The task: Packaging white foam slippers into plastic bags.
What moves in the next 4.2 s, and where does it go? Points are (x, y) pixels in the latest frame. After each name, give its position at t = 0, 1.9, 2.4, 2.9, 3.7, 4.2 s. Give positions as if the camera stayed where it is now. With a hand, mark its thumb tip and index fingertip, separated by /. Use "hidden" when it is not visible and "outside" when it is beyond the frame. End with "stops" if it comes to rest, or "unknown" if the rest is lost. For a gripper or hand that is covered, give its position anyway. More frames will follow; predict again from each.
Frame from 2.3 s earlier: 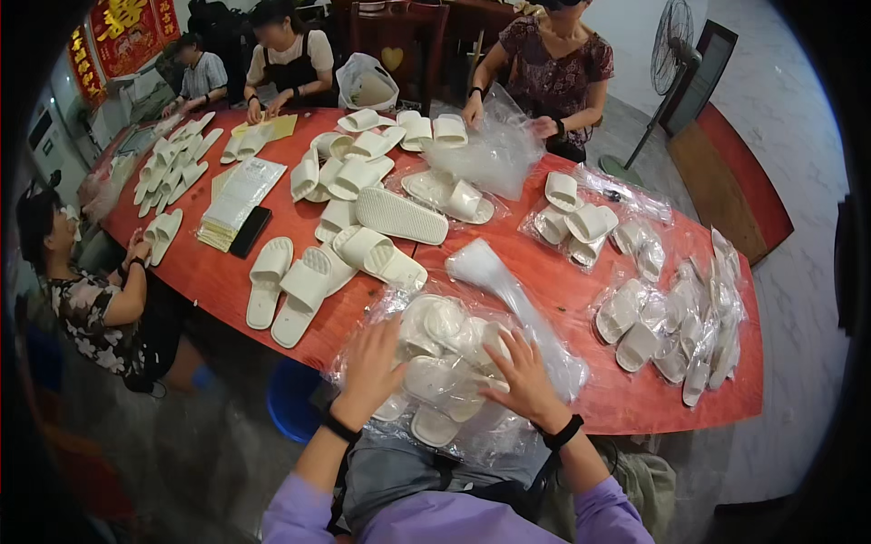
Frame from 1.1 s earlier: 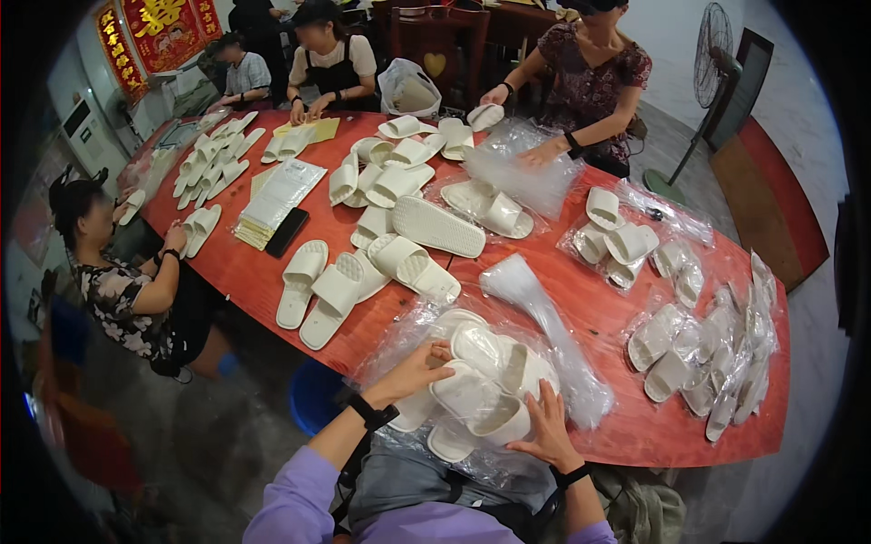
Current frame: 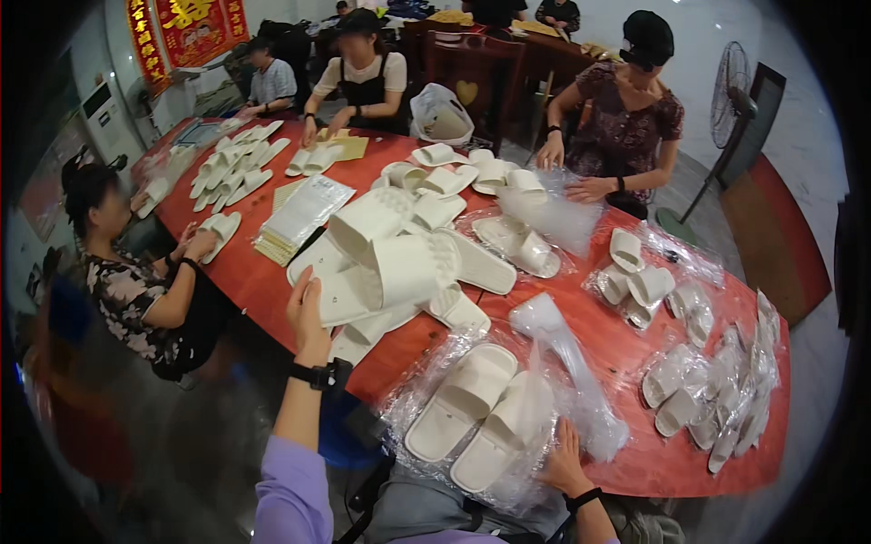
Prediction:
pair of white foam slippers: (374, 258) hidden hidden hidden hidden (410, 279)
left hand: (322, 285)/(318, 270) (506, 446)/(527, 414) unknown
right hand: (527, 475)/(552, 426) (527, 458)/(559, 419) (706, 488)/(714, 467) (684, 504)/(690, 486) unknown

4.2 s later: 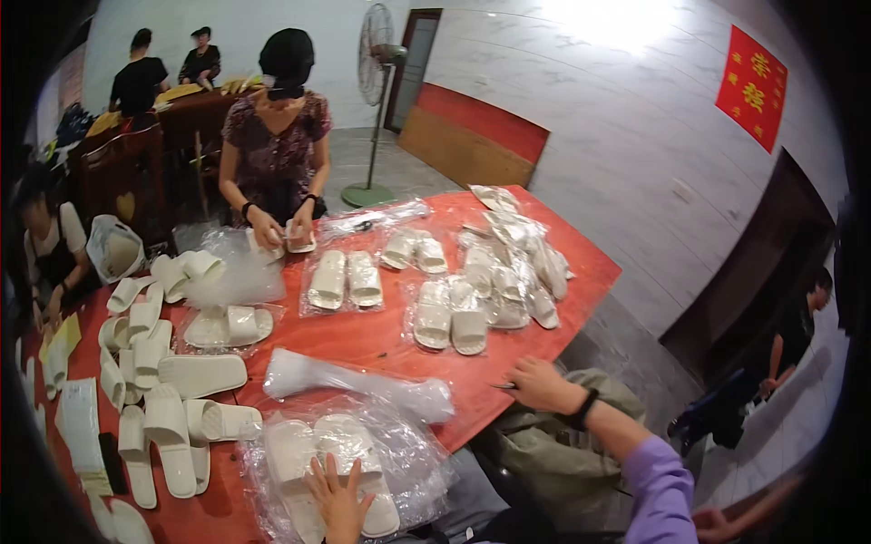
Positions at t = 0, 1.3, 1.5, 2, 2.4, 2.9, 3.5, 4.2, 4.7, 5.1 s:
pair of white foam slippers: (331, 473) (331, 473) (331, 473) (330, 479) (331, 478) (238, 504) (246, 500) (428, 483) (319, 492) (327, 483)
clear plastic bag: (340, 469) (340, 469) (338, 483) (408, 463) (429, 448) (373, 457) (341, 467) (375, 468) stops
teal-handled scissors: (512, 386) (328, 326) stops
left hand: (371, 496)/(357, 464) (307, 490)/(277, 473) (234, 498)/(240, 488) (347, 484)/(339, 481) (338, 483)/(333, 481) (231, 508)/(238, 490) (238, 500)/(244, 486) (409, 526)/(404, 512) (319, 502)/(315, 488) (334, 499)/(330, 490)
right hand: (507, 392)/(514, 382) (403, 492)/(383, 453) (411, 483)/(392, 453) (407, 477)/(383, 445) (408, 465)/(398, 455) (409, 471)/(405, 470) (379, 489)/(360, 457) (376, 494)/(338, 459) (389, 499)/(356, 463) (424, 495)/(393, 456)

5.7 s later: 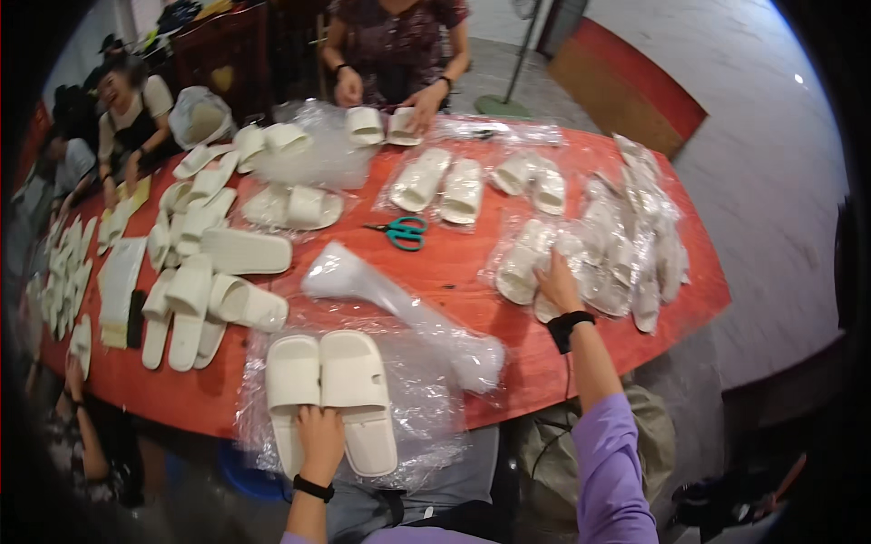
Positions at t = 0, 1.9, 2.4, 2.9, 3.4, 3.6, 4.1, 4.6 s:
pair of white foam slippers: (331, 398) (163, 327) (173, 360) stops
pair of white foam slippers: (540, 268) (382, 392) (381, 392) (373, 402) (368, 400) (372, 398) (375, 397) (380, 397)
clear plastic bag: (536, 268) (380, 392) (378, 392) (369, 401) (365, 400) (368, 398) (371, 396) (376, 398)
left hand: (339, 417)/(333, 412) (161, 340)/(165, 329) (311, 441)/(311, 425) (294, 432)/(293, 415) (324, 427)/(318, 413) (288, 417)/(299, 418) (345, 416)/(354, 402) (369, 418)/(378, 406)
right hand: (536, 270)/(554, 247) (428, 425)/(398, 416) (425, 424)/(399, 413) (426, 430)/(381, 427) (394, 441)/(413, 387) (407, 432)/(425, 381) (406, 436)/(422, 384) (400, 445)/(418, 391)

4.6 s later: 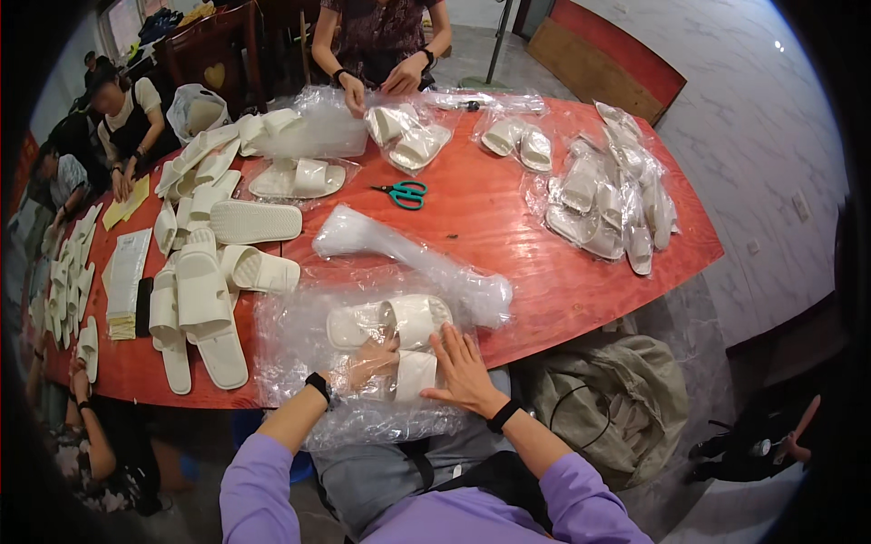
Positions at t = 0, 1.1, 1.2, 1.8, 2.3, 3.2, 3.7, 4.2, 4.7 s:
pair of white foam slippers: (399, 347) (448, 388) (412, 359) (287, 362) (365, 356) (378, 352) (377, 357) (376, 357) (369, 365)
clear plastic bag: (395, 350) (356, 339) (342, 342) (395, 349) (395, 349) hidden hidden hidden hidden
thin clear plastic tie: hidden hidden hidden hidden hidden hidden (513, 307) (549, 325) (730, 333)
left hand: (388, 373)/(397, 361) (447, 405)/(441, 391) (428, 374)/(419, 366) (304, 370)/(292, 372) (383, 369)/(372, 364) (402, 375)/(387, 356) (385, 392)/(387, 385) (386, 382)/(384, 367) (392, 415)/(384, 392)
right hand: (422, 393)/(436, 335) (433, 376)/(433, 335) (436, 377)/(437, 336) (422, 387)/(436, 331) (451, 348)/(469, 317) (464, 326)/(474, 307) (513, 305)/(512, 300) (563, 317)/(560, 319) (735, 347)/(739, 331)

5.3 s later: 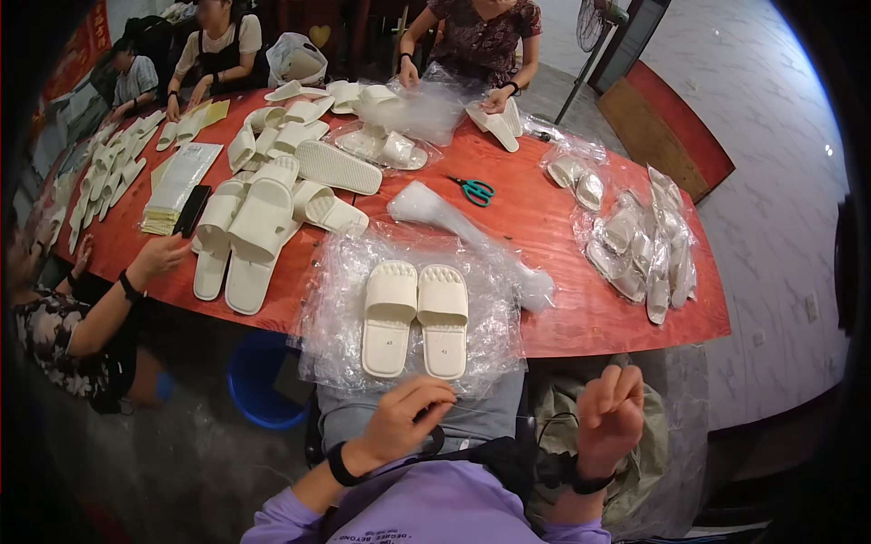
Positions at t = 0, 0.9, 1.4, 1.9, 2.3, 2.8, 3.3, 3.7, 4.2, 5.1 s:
thin clear plastic tie: (615, 370) (436, 322) (465, 306) (450, 262) (384, 254) (385, 253) (421, 283) (421, 278) (413, 271) (425, 279)
left hand: (448, 404)/(452, 395) (393, 365)/(386, 364) (396, 339)/(389, 340) (402, 337)/(399, 325) (402, 340)/(396, 317) (400, 341)/(397, 320) (410, 289)/(412, 282) (407, 285)/(407, 280) (401, 278)/(402, 275) (417, 283)/(424, 286)
right hand: (628, 403)/(620, 405) (424, 347)/(438, 321) (471, 313)/(466, 304) (454, 265)/(452, 260) (395, 265)/(382, 254) (392, 261)/(391, 260) (423, 287)/(429, 286) (435, 286)/(435, 264) (434, 278)/(430, 257) (437, 284)/(434, 269)

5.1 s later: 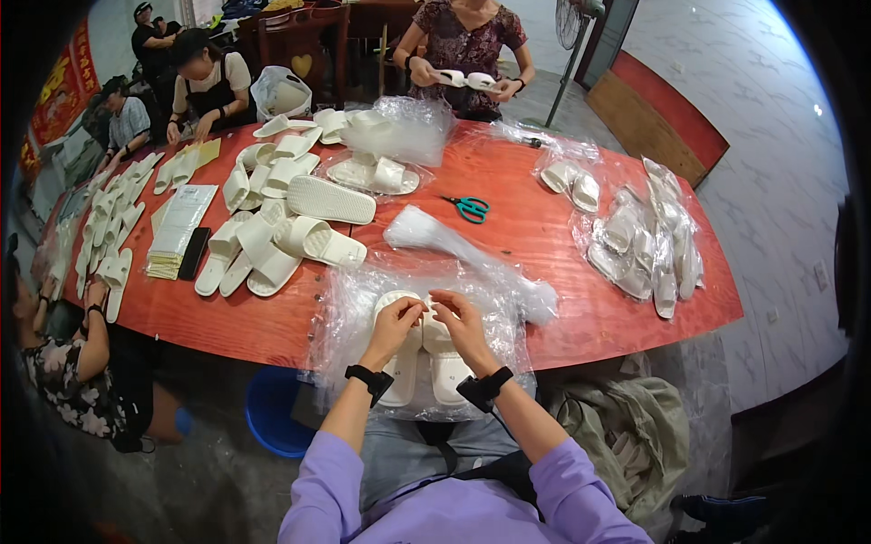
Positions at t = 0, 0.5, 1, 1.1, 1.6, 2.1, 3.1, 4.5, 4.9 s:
left hand: (418, 308)/(425, 310) (415, 304)/(423, 308) (418, 306)/(423, 302) (419, 308)/(424, 303) (426, 311)/(432, 307) (431, 312)/(436, 308) (433, 312)/(435, 309) (400, 328)/(404, 316) (432, 358)/(420, 350)
right hand: (438, 307)/(434, 293) (433, 309)/(428, 298) (434, 302)/(434, 298) (434, 302)/(433, 298) (440, 306)/(440, 303) (444, 310)/(446, 308) (442, 311)/(444, 309) (477, 338)/(478, 320) (464, 356)/(468, 330)

